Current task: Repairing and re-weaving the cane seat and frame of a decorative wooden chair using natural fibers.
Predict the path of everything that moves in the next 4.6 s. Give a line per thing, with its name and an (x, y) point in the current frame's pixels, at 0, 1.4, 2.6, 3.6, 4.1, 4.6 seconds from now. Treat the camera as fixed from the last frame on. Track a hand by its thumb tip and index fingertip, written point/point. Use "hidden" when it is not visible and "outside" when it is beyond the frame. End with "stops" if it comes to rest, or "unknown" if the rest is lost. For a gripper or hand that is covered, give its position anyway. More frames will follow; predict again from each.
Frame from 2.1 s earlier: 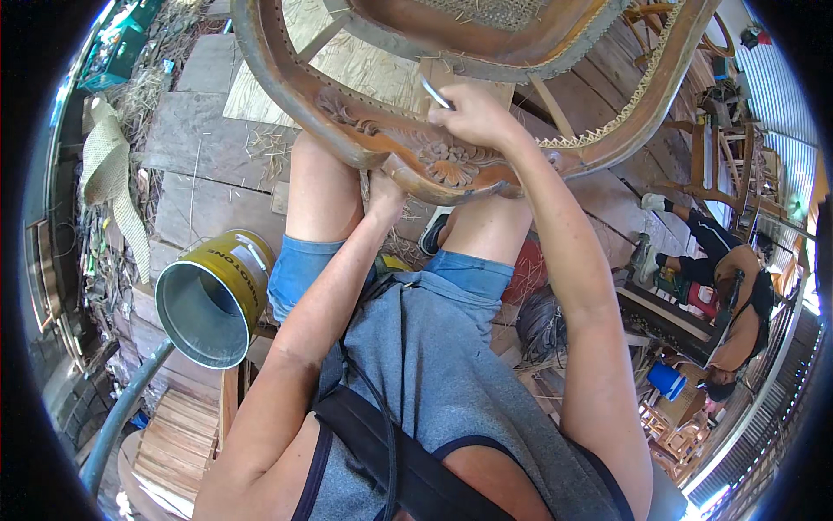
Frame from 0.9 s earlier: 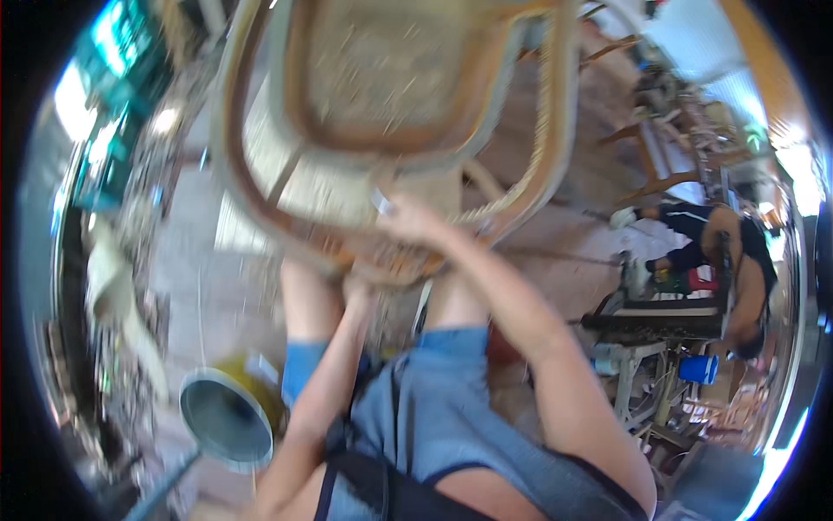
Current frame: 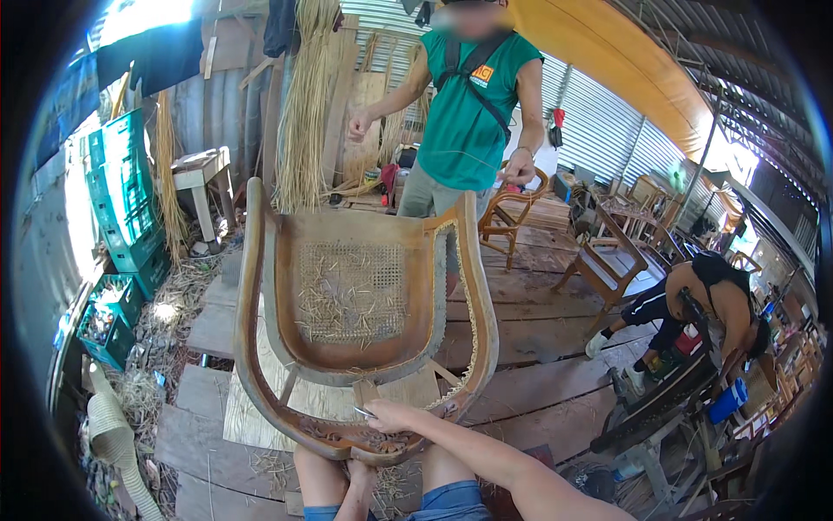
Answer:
carved wooden chair with cane seat: (354, 339) (342, 339) (347, 336) (333, 326) (341, 335) (362, 337)
small metal cutting tool: (366, 413) (387, 411) (443, 407) (476, 471) hidden hidden
left hand: (357, 441)/(357, 440) (348, 446)/(350, 444) (355, 428)/(374, 424) (406, 411)/(390, 409) (414, 413)/(392, 414) (406, 379)/(396, 361)
right hand: (369, 420)/(370, 416) (386, 420)/(390, 414) (429, 414)/(424, 410) (467, 446)/(468, 449) (463, 479)/(458, 477) unknown

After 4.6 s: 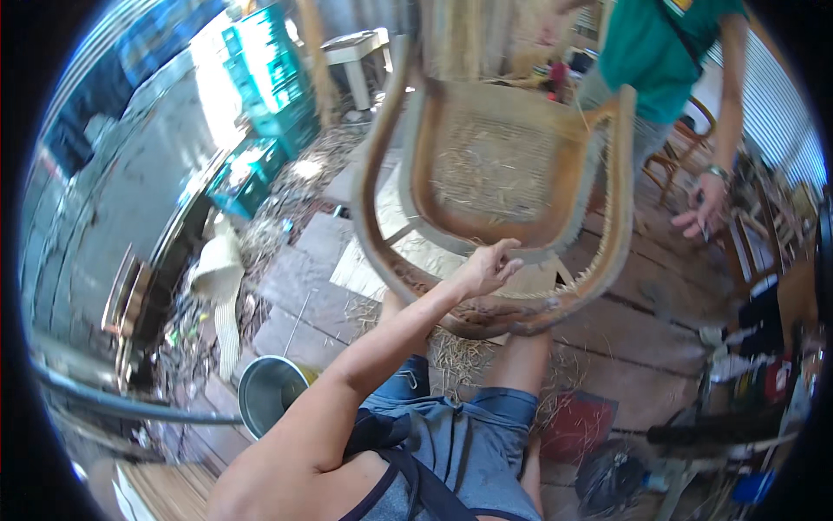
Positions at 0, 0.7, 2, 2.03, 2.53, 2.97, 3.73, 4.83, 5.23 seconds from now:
carved wooden chair with cane seat: (492, 215) (490, 214) (461, 199) (474, 198) (487, 201) (485, 223) (529, 224) (483, 237) (486, 238)
left hand: (516, 260)/(513, 240) (389, 325)/(403, 331) (357, 263)/(344, 252) (364, 259)/(348, 245) (488, 297)/(477, 292) (488, 295)/(480, 291) (541, 346)/(567, 342) (462, 293)/(459, 295) (464, 294)/(457, 294)

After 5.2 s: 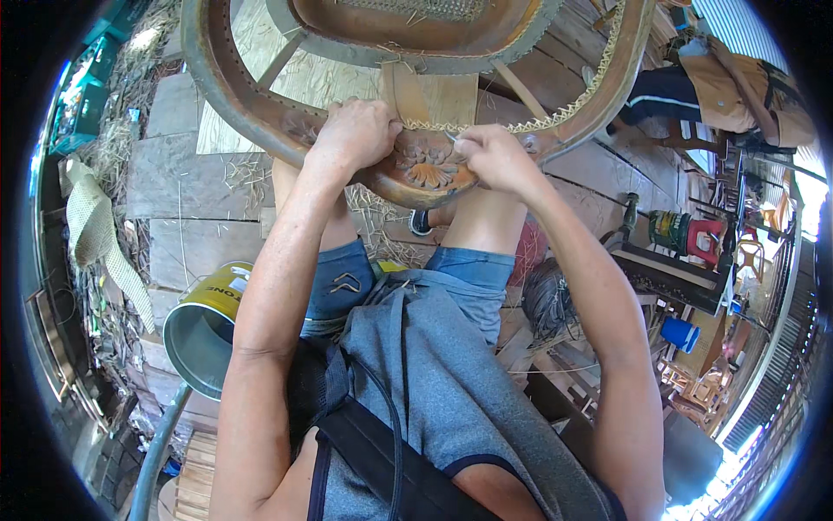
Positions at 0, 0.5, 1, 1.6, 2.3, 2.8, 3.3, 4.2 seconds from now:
small metal cutting tool: (456, 137) (430, 105) (455, 131) (450, 128) (445, 125) (440, 130) (445, 124) (437, 116)
right hand: (460, 145)/(460, 148) (438, 103)/(438, 123) (470, 146)/(474, 143) (465, 152)/(466, 144) (450, 130)/(453, 136) (438, 115)/(438, 131) (454, 135)/(458, 128) (440, 125)/(450, 127)

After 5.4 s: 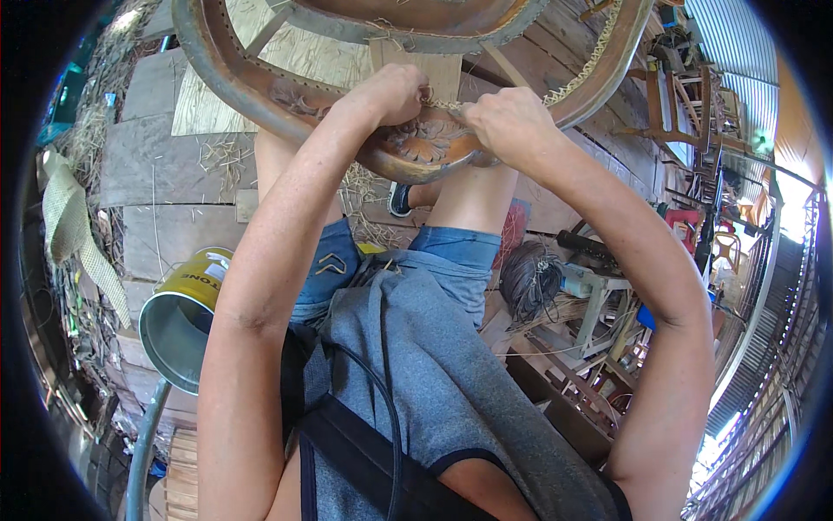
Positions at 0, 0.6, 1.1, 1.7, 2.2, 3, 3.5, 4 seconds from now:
carved wooden chair with cane seat: (414, 26) (417, 2) (409, 6) (418, 9) (412, 20) stops
small metal cutting tool: (459, 113) (450, 106) (443, 106) (508, 6) (466, 111) (461, 105) (452, 100) (488, 112)
left hand: (413, 91)/(419, 93) (415, 93)/(416, 91) (417, 104)/(409, 95) (428, 103)/(419, 91) (435, 95)/(429, 94) (434, 92)/(426, 92) (430, 98)/(426, 96) (438, 99)/(430, 95)
right hand: (478, 126)/(484, 125) (465, 122)/(471, 118) (442, 105)/(453, 118) (486, 12)/(481, 30) (490, 122)/(495, 120) (474, 118)/(482, 124) (463, 97)/(470, 99) (504, 124)/(506, 123)

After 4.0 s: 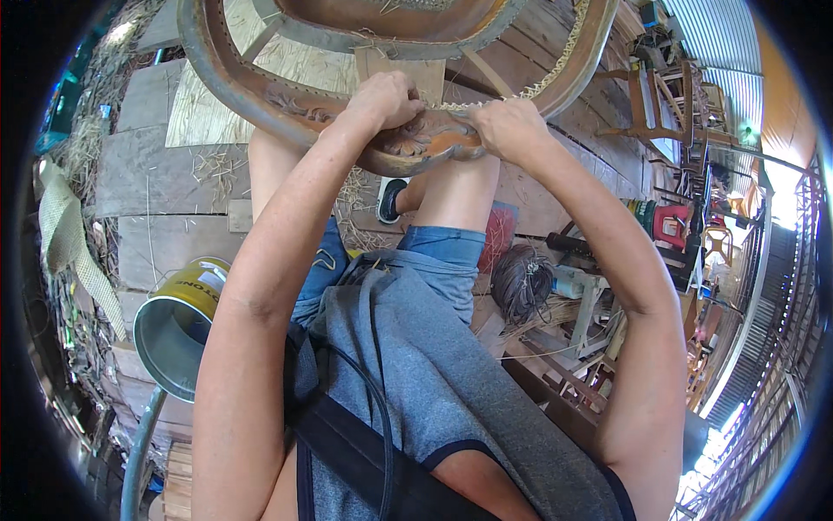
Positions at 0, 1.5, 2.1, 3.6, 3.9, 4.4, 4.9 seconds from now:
carved wooden chair with cane seat: (397, 29) (389, 16) outside outside outside outside outside
small metal cutting tool: (466, 115) (460, 120) hidden (363, 7) (539, 176) (708, 317) hidden
left hand: (418, 105)/(411, 102) (415, 106)/(407, 101) (412, 119)/(394, 110) (354, 68)/(346, 66) (377, 61)/(368, 55) (388, 50)/(378, 40) (374, 35)/(367, 32)
right hand: (482, 125)/(484, 124) (447, 109)/(447, 117) (429, 106)/(432, 124) (349, 39)/(346, 52) (519, 201)/(516, 199) (685, 331)/(679, 324) outside

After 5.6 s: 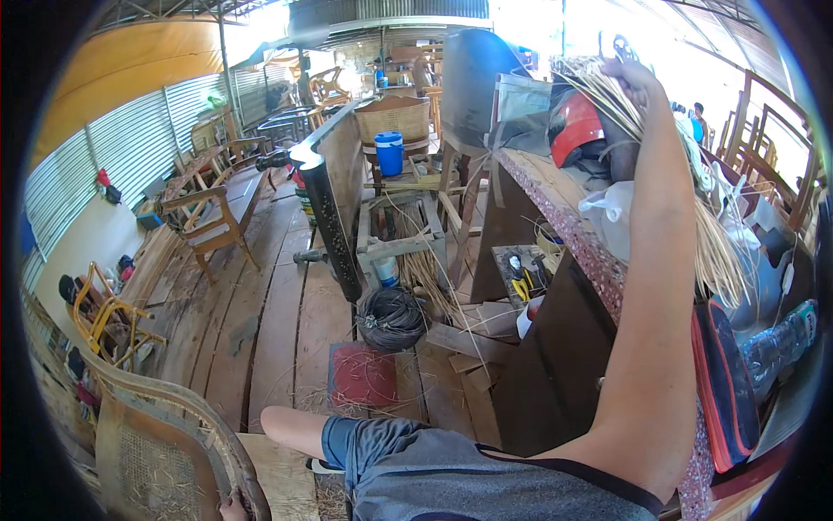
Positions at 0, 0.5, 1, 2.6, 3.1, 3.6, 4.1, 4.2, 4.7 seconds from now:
carved wooden chair with cane seat: (163, 462) (176, 474) (190, 497) (194, 496) (190, 495) (193, 493) (191, 496) (190, 495) (192, 503)
small metal cutting tool: hidden hidden hidden (255, 485) (218, 465) (246, 452) (200, 470) (185, 457) (166, 459)
left hand: (230, 488)/(231, 492) (246, 482)/(253, 490) (252, 487)/(257, 494) (259, 489)/(256, 493) (247, 494)/(244, 496) (250, 507)/(254, 512) (257, 515)/outside (258, 513)/(264, 520) (256, 512)/(260, 516)
right hand: (607, 65)/(608, 68) (248, 107)/(251, 114) (299, 136)/(298, 144) (253, 484)/(247, 483) (228, 476)/(227, 470) (251, 469)/(253, 466) (207, 480)/(213, 476) (190, 469)/(197, 464) (159, 471)/(165, 473)

